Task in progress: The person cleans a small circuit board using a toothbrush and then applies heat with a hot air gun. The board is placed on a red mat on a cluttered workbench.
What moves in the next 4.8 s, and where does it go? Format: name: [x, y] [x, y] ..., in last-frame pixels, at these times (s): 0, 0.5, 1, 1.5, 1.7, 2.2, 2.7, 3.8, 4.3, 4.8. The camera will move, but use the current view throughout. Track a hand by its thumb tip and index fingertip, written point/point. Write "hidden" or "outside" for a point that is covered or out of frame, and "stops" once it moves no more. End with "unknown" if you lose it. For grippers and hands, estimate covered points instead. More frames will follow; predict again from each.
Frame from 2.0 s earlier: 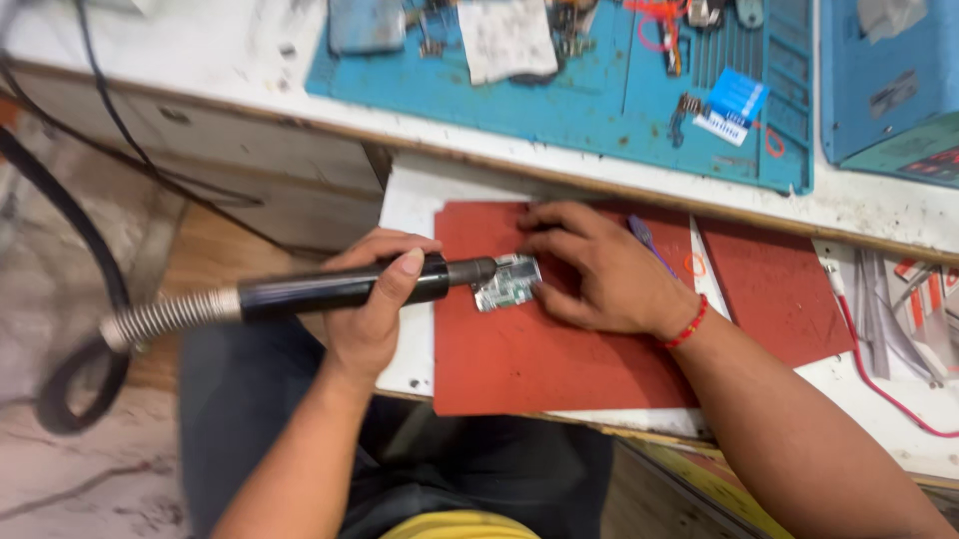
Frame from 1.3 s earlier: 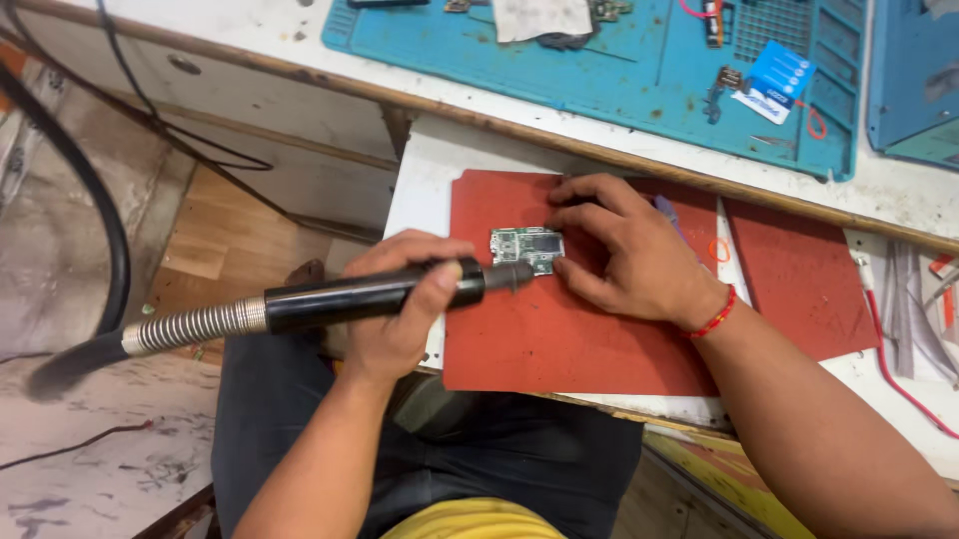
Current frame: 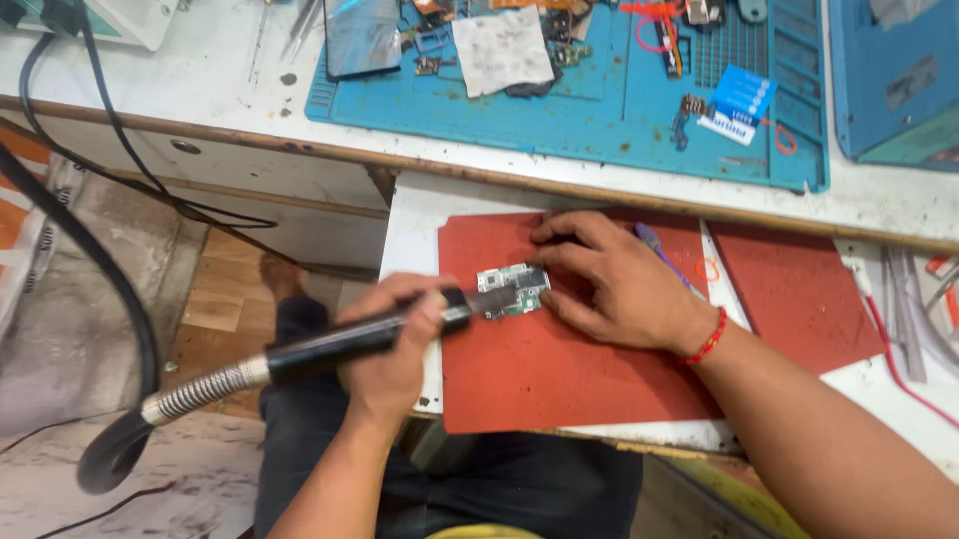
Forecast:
black hot air gun: [345, 344] [354, 362] [340, 351] [346, 331] [342, 330] [349, 331] [360, 343] [316, 336] [335, 352] [313, 359]
small green circuit board: [514, 289] [506, 279] [515, 267] [510, 285] [509, 285] [514, 281] [509, 275] [525, 281] [520, 281] [516, 280]
left hand: [442, 301]/[445, 285] [448, 310]/[446, 284] [431, 288]/[428, 271] [448, 286]/[443, 268] [442, 286]/[440, 270] [449, 295]/[445, 272] [458, 302]/[452, 274] [421, 302]/[427, 284] [430, 310]/[430, 289] [422, 308]/[416, 283]
right hand: [550, 298]/[534, 259] [548, 297]/[532, 252] [548, 280]/[545, 242] [546, 291]/[531, 251] [547, 292]/[532, 251] [548, 288]/[536, 249] [546, 288]/[534, 249] [542, 309]/[521, 253] stops

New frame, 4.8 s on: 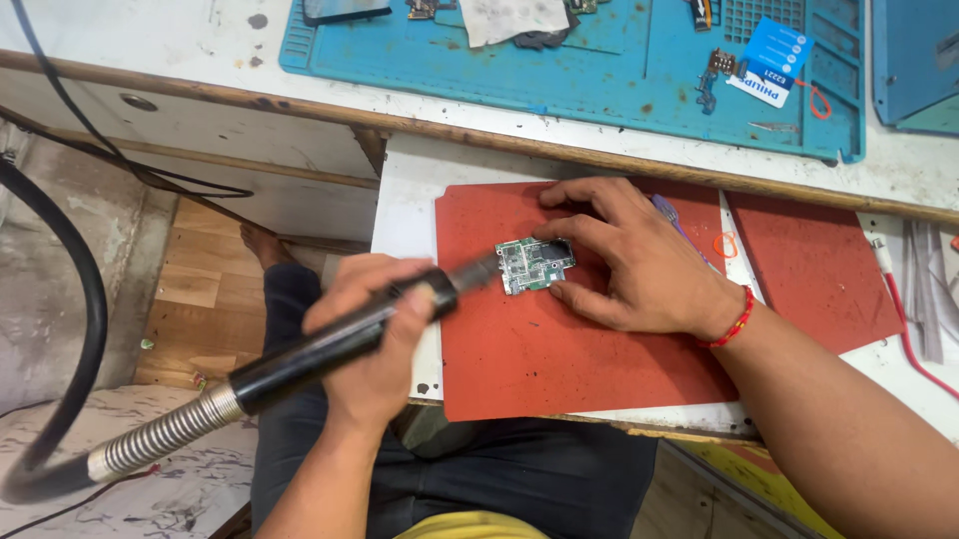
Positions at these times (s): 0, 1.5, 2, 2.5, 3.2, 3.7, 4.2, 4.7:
black hot air gun: [315, 355] [325, 367] [333, 353] [321, 340] [322, 346] [325, 348] [327, 350] [336, 352]
small green circuit board: [535, 264] [527, 254] [526, 256] [524, 265] [514, 269] [514, 269] [512, 267] [533, 249]
left hand: [436, 297]/[427, 268] [437, 307]/[422, 274] [441, 297]/[429, 267] [446, 304]/[433, 268] [448, 304]/[428, 268] [458, 314]/[434, 274] [449, 314]/[432, 275] [450, 307]/[440, 277]

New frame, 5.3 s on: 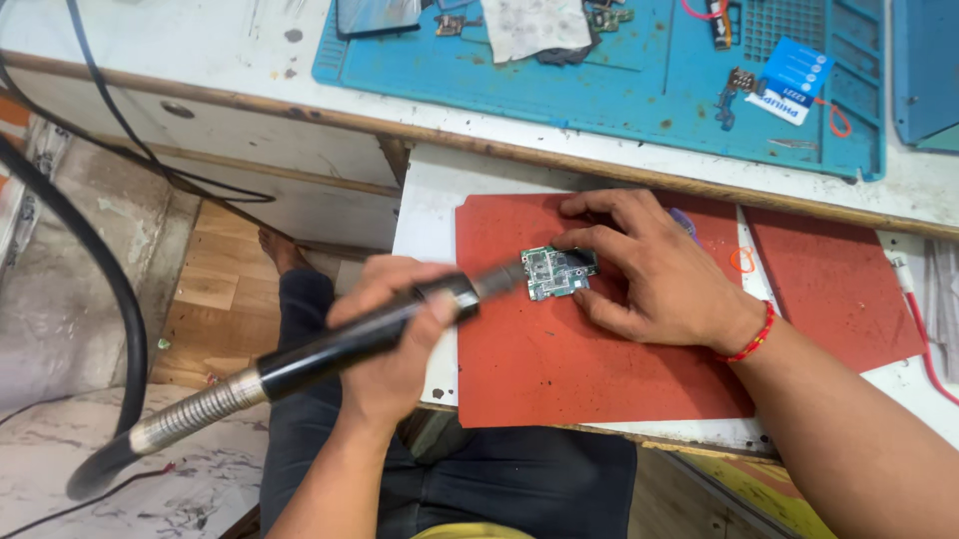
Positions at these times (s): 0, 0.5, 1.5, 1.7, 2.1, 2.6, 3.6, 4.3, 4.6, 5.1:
black hot air gun: [342, 344] [378, 356] [348, 340] [350, 347] [383, 361] [370, 348] [368, 351] [366, 358] [356, 346] [364, 354]
left hand: [458, 307]/[449, 276] [485, 317]/[471, 286] [464, 305]/[448, 272] [473, 313]/[459, 275] [497, 337]/[482, 293] [481, 308]/[462, 272] [488, 323]/[469, 284] [479, 325]/[467, 287] [473, 320]/[461, 283] [485, 328]/[470, 287]

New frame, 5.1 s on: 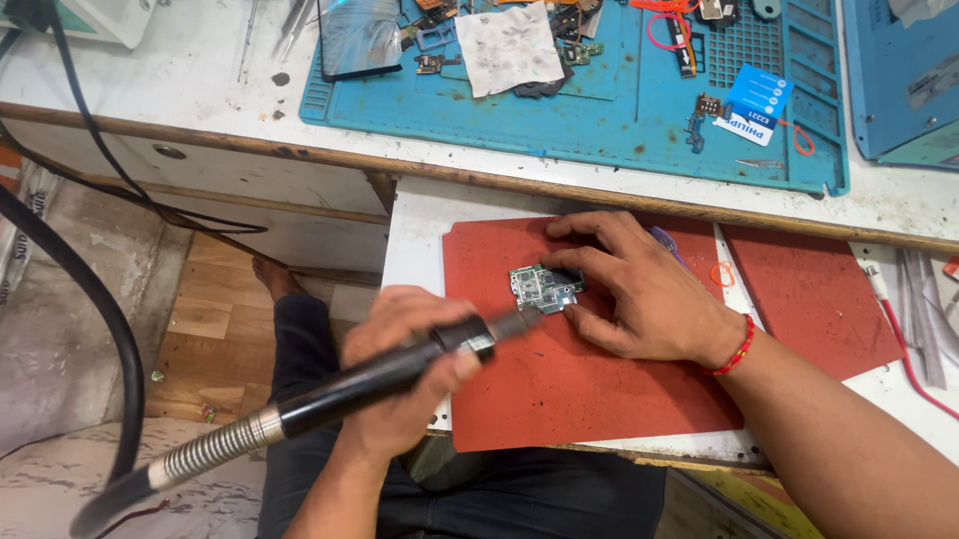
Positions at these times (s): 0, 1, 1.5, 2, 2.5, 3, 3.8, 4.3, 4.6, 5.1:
black hot air gun: [361, 385] [431, 332] [443, 332] [463, 333] [351, 398] [344, 388] [345, 393] [337, 372] [343, 381] [334, 404]
small green circuit board: [545, 287] [574, 297] [581, 303] [582, 290] [529, 291] [518, 292] [513, 293] [511, 295] [511, 294] [513, 287]
left hand: [478, 352]/[462, 313] [419, 319]/[419, 296] unknown
right hand: [577, 315]/[549, 259] [607, 328]/[585, 269] [610, 337]/[589, 281] [614, 330]/[593, 263] [557, 317]/[541, 262] [552, 316]/[532, 260] [552, 307]/[537, 264] [548, 308]/[539, 267] [551, 307]/[538, 265] [554, 304]/[547, 264]

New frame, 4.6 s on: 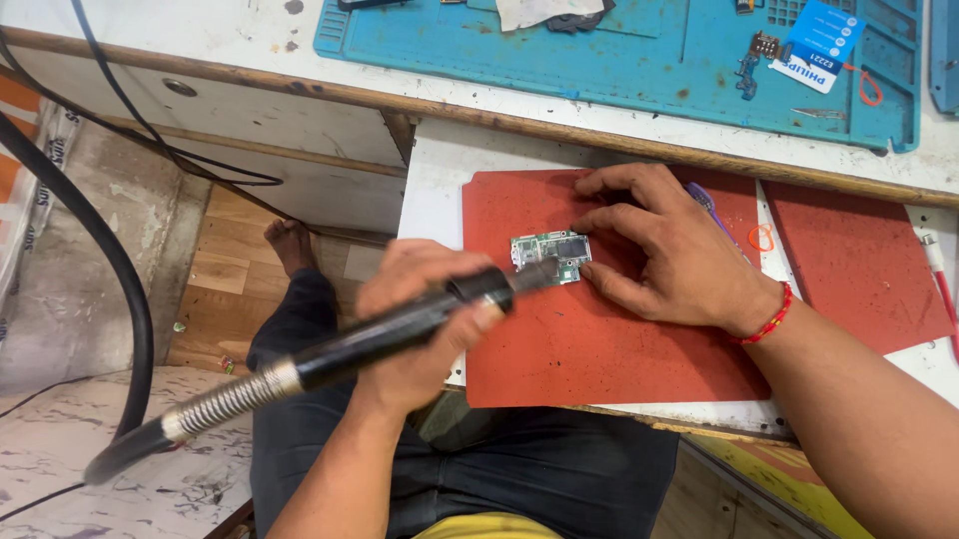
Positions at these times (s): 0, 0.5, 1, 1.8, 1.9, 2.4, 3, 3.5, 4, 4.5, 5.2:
black hot air gun: [375, 338] [366, 360] [347, 337] [358, 357] [363, 358] [374, 373] [357, 349] [367, 368] [361, 365] [359, 346] [485, 329]
small green circuit board: [550, 256] [553, 249] [569, 259] [565, 256] [565, 255] [561, 256] [563, 256] [559, 256] [557, 242] [547, 245] [534, 248]
left hand: [500, 308]/[486, 273] [496, 318]/[474, 272] [462, 276]/[444, 252] [483, 312]/[459, 279] [490, 321]/[469, 288] [497, 326]/[475, 283] [481, 309]/[463, 278] [490, 327]/[471, 288] [482, 313]/[461, 281] [479, 288]/[448, 251] [491, 375]/[466, 292]
right hand: [593, 272]/[581, 226] [596, 269]/[592, 225] [599, 285]/[575, 226] [597, 280]/[578, 226] [598, 280]/[579, 225] [594, 280]/[572, 227] [592, 280]/[570, 227] [593, 283]/[573, 224] [588, 272]/[576, 212] [590, 262]/[574, 213] [566, 333]/[549, 258]

